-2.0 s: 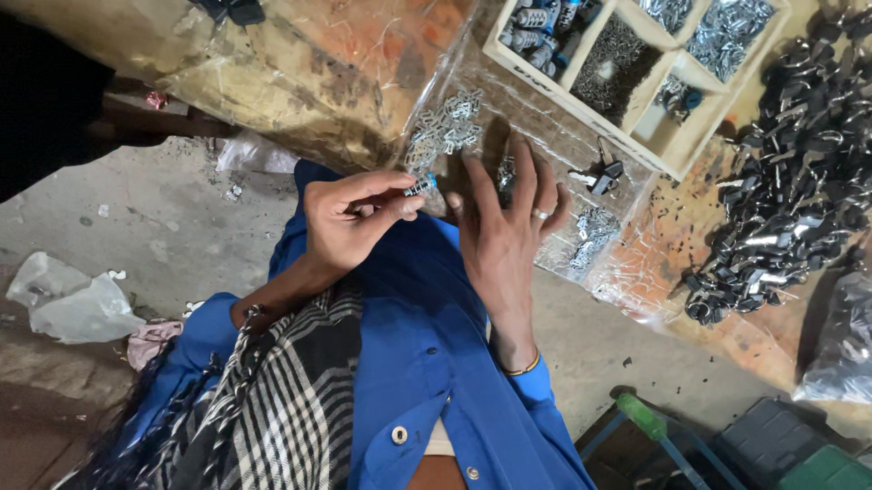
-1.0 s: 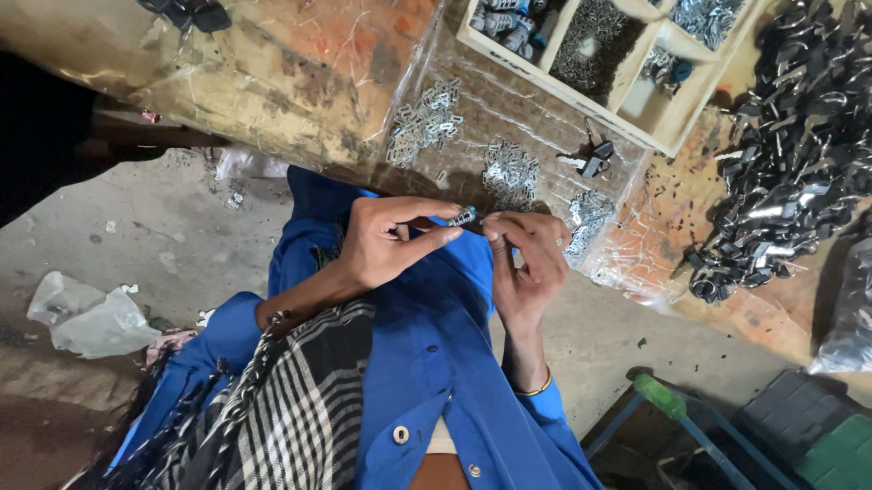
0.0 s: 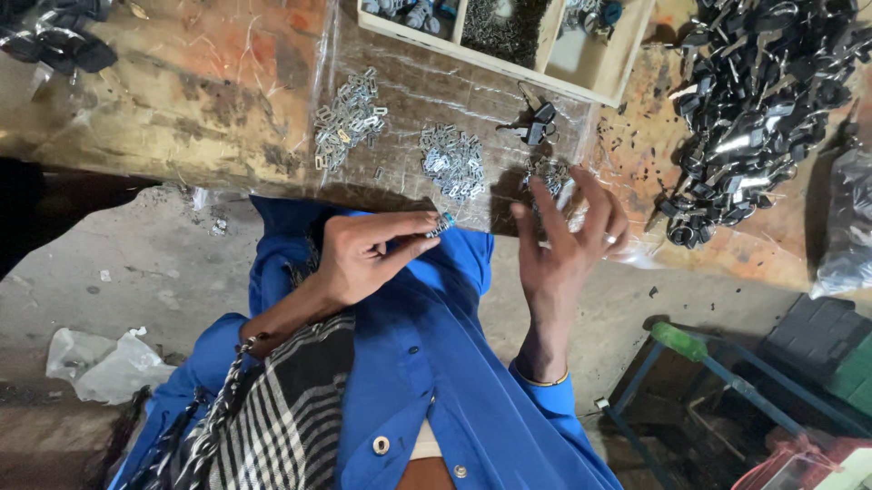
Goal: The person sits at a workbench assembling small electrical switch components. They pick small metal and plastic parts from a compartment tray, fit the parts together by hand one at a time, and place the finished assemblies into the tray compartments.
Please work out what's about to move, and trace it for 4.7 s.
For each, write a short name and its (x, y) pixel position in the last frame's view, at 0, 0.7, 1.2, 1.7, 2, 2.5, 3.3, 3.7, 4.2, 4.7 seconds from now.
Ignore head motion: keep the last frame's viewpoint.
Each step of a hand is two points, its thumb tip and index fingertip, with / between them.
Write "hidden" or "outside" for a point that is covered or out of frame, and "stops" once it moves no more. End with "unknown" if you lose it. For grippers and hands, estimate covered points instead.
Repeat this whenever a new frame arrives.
silver lock cylinder with blue end: (440, 225) (428, 207) (423, 210) (420, 210) (418, 211) (411, 204) (421, 214) (413, 219) (405, 209) (408, 207)
left hand: (428, 242)/(428, 220) (418, 226)/(415, 206) (416, 228)/(412, 204) (410, 230)/(409, 207) (410, 230)/(407, 207) (405, 223)/(398, 201) (413, 234)/(410, 210) (403, 235)/(400, 216) (392, 226)/(391, 206) (397, 229)/(394, 208)
right hand: (513, 214)/(529, 192) (478, 236)/(489, 219) (442, 226)/(445, 218) (431, 223)/(450, 216) (433, 227)/(436, 216) (477, 234)/(509, 207) (431, 224)/(453, 206) (424, 233)/(440, 208) (436, 234)/(442, 212) (448, 233)/(452, 225)

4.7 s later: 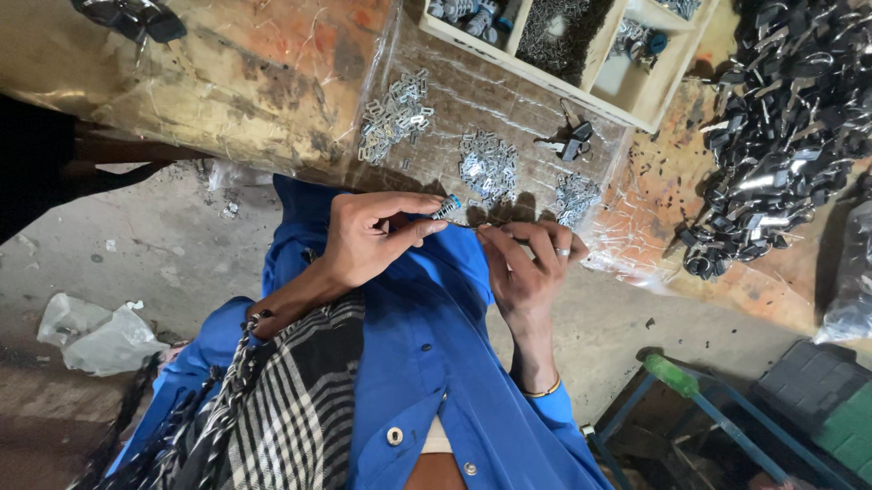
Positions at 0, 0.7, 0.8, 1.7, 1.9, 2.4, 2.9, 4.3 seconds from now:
silver lock cylinder with blue end: (447, 207) (446, 208) (446, 209) (454, 223) (450, 223) (446, 212) (450, 220) (456, 223)
pair of black-headed keys: (571, 140) (571, 140) (571, 140) (571, 140) (571, 140) (571, 140) (571, 140) (500, 232)
left hand: (434, 226)/(434, 206) (435, 226)/(434, 205) (436, 227)/(436, 206) (438, 241)/(442, 225) (435, 237)/(435, 217) (439, 231)/(432, 208) (433, 235)/(437, 222) (453, 235)/(453, 211)
right hand: (481, 236)/(487, 229) (493, 227)/(500, 222) (483, 225)/(490, 218) (457, 244)/(466, 234) (475, 239)/(491, 220) (469, 228)/(475, 225) (450, 238)/(471, 213) (470, 234)/(480, 211)

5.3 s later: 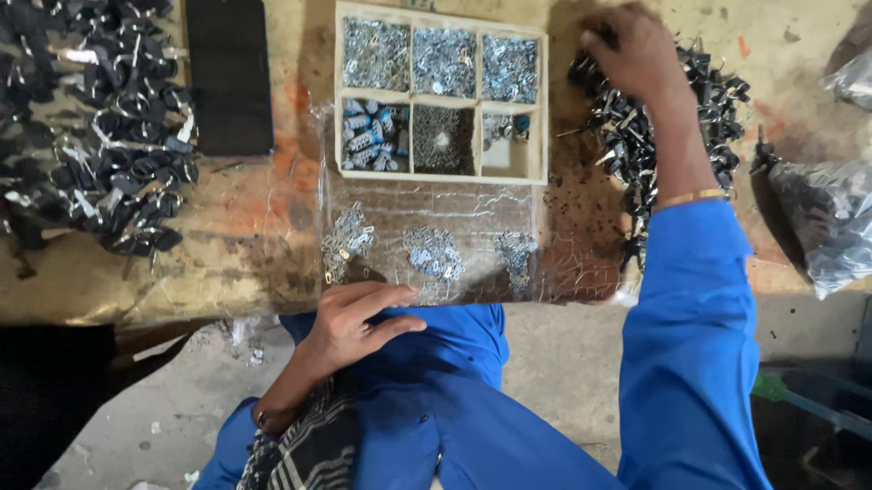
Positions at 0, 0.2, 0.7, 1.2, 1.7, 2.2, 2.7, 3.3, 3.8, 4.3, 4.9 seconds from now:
silver lock cylinder with blue end: hidden hidden hidden hidden hidden hidden (428, 103) (427, 80) (422, 89) stops
pair of black-headed keys: hidden hidden (636, 193) (559, 203) (509, 198) (494, 188) stops
left hand: (420, 326)/(410, 293) (421, 317)/(410, 287) (395, 251)/(390, 230) (371, 155)/(356, 147) (391, 168)/(377, 154) (396, 176)/(385, 157) (415, 118)/(423, 88) (414, 91)/(420, 65) (420, 102)/(417, 78) stops

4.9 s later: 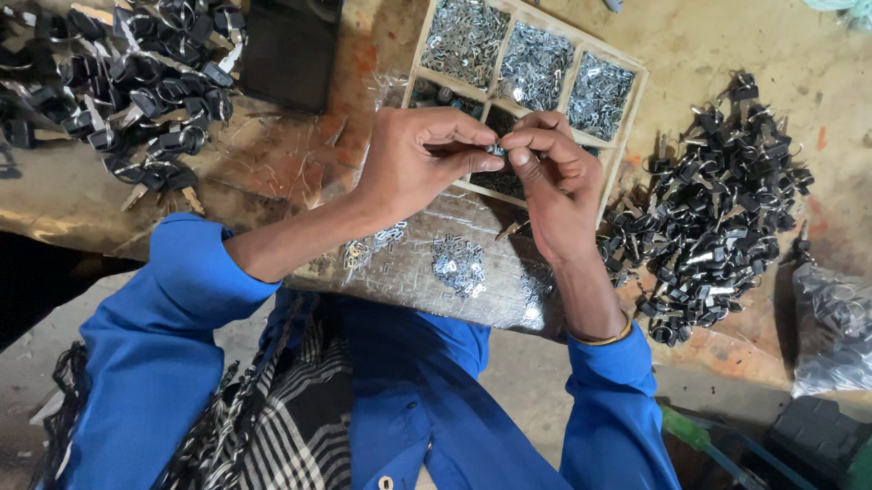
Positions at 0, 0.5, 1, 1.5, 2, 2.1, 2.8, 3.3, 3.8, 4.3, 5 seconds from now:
right hand: (507, 157)/(505, 144) (507, 160)/(507, 147) (519, 163)/(517, 131) (510, 162)/(521, 146) (529, 137)/(536, 133) (529, 140)/(534, 132) (504, 158)/(510, 149) (522, 146)/(535, 140) (514, 154)/(510, 145) (504, 154)/(505, 144) (513, 155)/(512, 141)

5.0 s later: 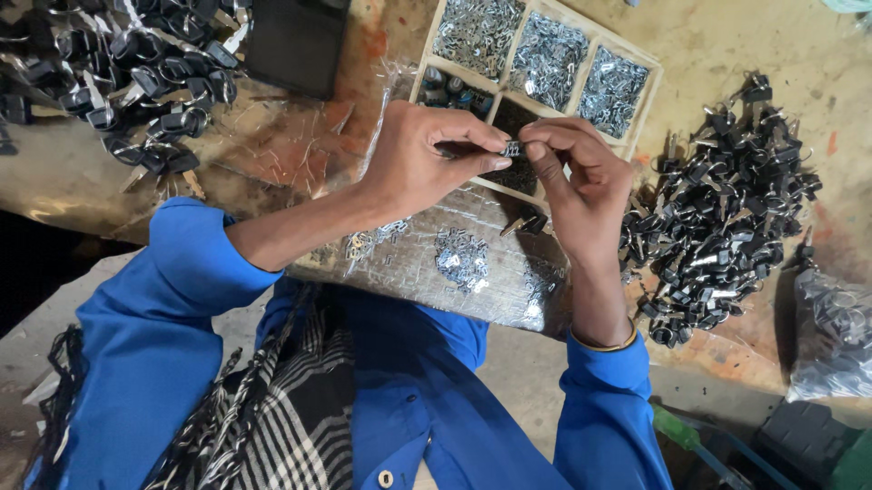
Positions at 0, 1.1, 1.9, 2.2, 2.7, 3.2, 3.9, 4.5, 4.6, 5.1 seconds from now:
silver lock cylinder with blue end: (511, 148) (514, 145) (514, 143) (517, 147) (509, 152) (420, 219) (406, 323) stops
left hand: (502, 160)/(503, 141) (501, 156)/(499, 137) (504, 155)/(504, 139) (505, 158)/(504, 142) (497, 160)/(494, 146) (408, 230)/(397, 212) (398, 335)/(395, 316) (397, 340)/(398, 327) stops
right hand: (525, 148)/(524, 135) (530, 143)/(538, 136) (532, 143)/(537, 134) (548, 148)/(534, 121) (532, 252)/(535, 237) (399, 326)/(418, 308) (437, 330)/(434, 315) (420, 339)/(427, 328) (446, 332)/(454, 315) (464, 356)/(463, 350)

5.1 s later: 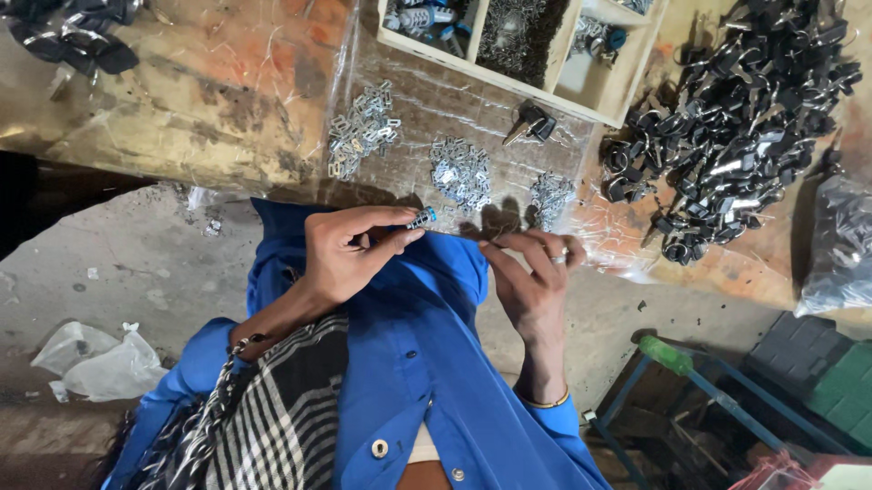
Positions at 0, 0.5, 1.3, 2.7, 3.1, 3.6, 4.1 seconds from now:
silver lock cylinder with blue end: (421, 218) (421, 217) (348, 192) (341, 191) (352, 195) (398, 210) (405, 213)
left hand: (411, 235)/(407, 216) (412, 231)/(407, 211) (345, 209)/(333, 191) (334, 209)/(324, 192) (348, 214)/(338, 195) (392, 227)/(386, 206) (397, 232)/(389, 213)
right hand: (482, 251)/(482, 241) (436, 228)/(446, 224) (382, 232)/(380, 212) (380, 191)/(393, 153) (388, 226)/(395, 197) (433, 216)/(435, 211) (414, 223)/(440, 206)

